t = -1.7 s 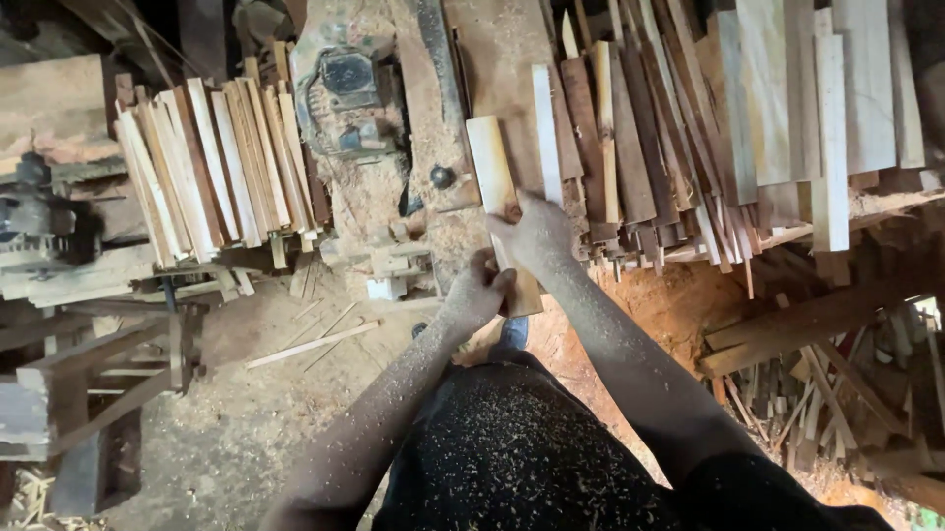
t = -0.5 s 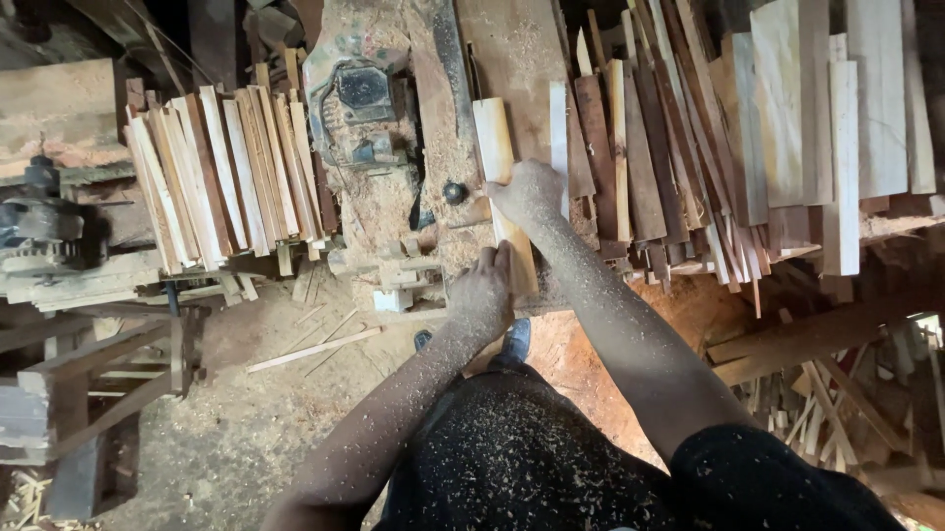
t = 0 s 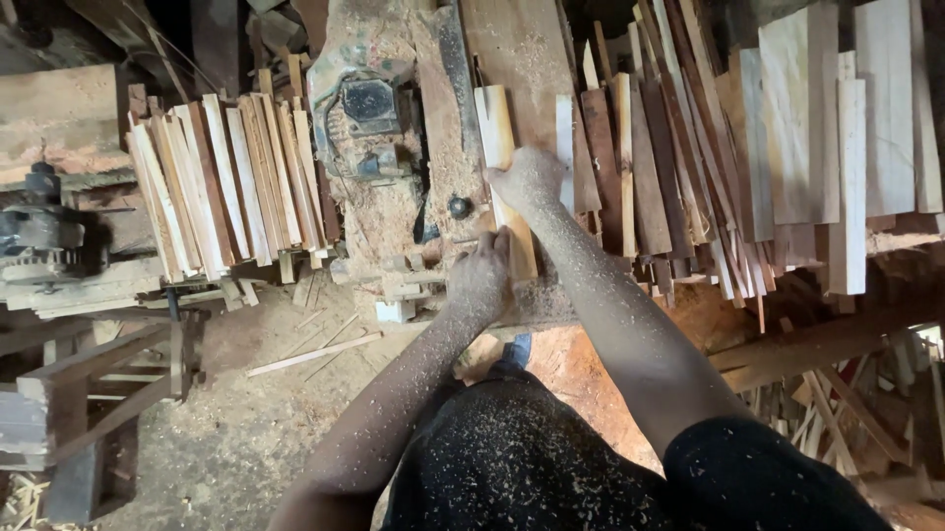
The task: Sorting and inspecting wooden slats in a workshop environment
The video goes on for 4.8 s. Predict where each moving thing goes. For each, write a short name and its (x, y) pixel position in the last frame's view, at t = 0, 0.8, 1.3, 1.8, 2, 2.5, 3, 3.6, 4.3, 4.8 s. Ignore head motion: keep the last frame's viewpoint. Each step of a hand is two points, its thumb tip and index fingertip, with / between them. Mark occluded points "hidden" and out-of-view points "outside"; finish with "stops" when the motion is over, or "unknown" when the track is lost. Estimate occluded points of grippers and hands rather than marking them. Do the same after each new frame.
yellowish wooden board: (505, 184) (498, 138) (502, 183) (519, 237) (522, 241) (560, 172) (519, 245) (514, 225) (506, 172) (504, 156)
long white wooden slat: (565, 174) (565, 174) (565, 174) (563, 179) (570, 159) stops
left hand: (514, 292)/(505, 231) (499, 237)/(496, 191) (527, 273)/(510, 232) (519, 287)/(511, 275) (524, 290)/(516, 281) (541, 265)/(529, 254) (552, 339)/(502, 277) (519, 327)/(504, 267) (511, 280)/(498, 212) (505, 267)/(494, 201)
right hand: (485, 175)/(508, 175) (501, 163)/(508, 153) (508, 208)/(516, 202) (545, 214)/(564, 217) (566, 193)/(580, 188) (554, 211)/(554, 222) (505, 238)/(516, 230) (500, 217)/(511, 208) (501, 163)/(509, 158) (496, 148)/(505, 147)

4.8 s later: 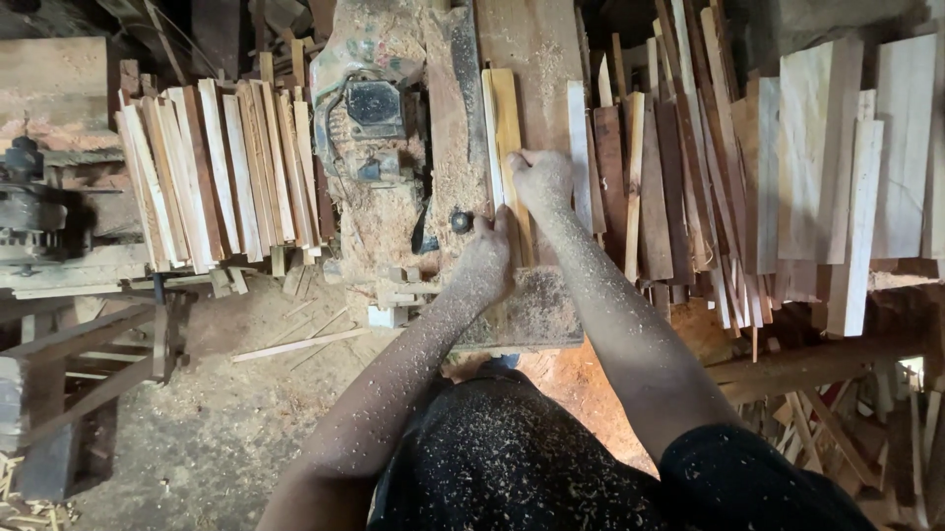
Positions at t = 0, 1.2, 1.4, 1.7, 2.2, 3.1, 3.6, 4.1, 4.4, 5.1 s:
yellowish wooden board: (511, 168) (603, 235) (576, 255) (520, 278) (510, 265) (508, 240) (507, 229) (508, 209) (506, 196) (505, 166)
left hand: (504, 283)/(498, 215) (589, 256)/(576, 245) (576, 275)/(576, 269) (512, 303)/(503, 289) (518, 311)/(507, 293) (518, 334)/(499, 281) (514, 331)/(518, 294) (510, 313)/(513, 278) (503, 288)/(509, 259) (504, 263)/(509, 227)
right hand: (503, 159)/(513, 157) (596, 215)/(614, 201) (570, 231)/(583, 217) (506, 259)/(524, 240) (493, 248)/(505, 246) (486, 221)/(510, 226) (504, 245)/(508, 246) (505, 231)/(511, 228) (503, 215)/(510, 212) (510, 197)/(513, 191)

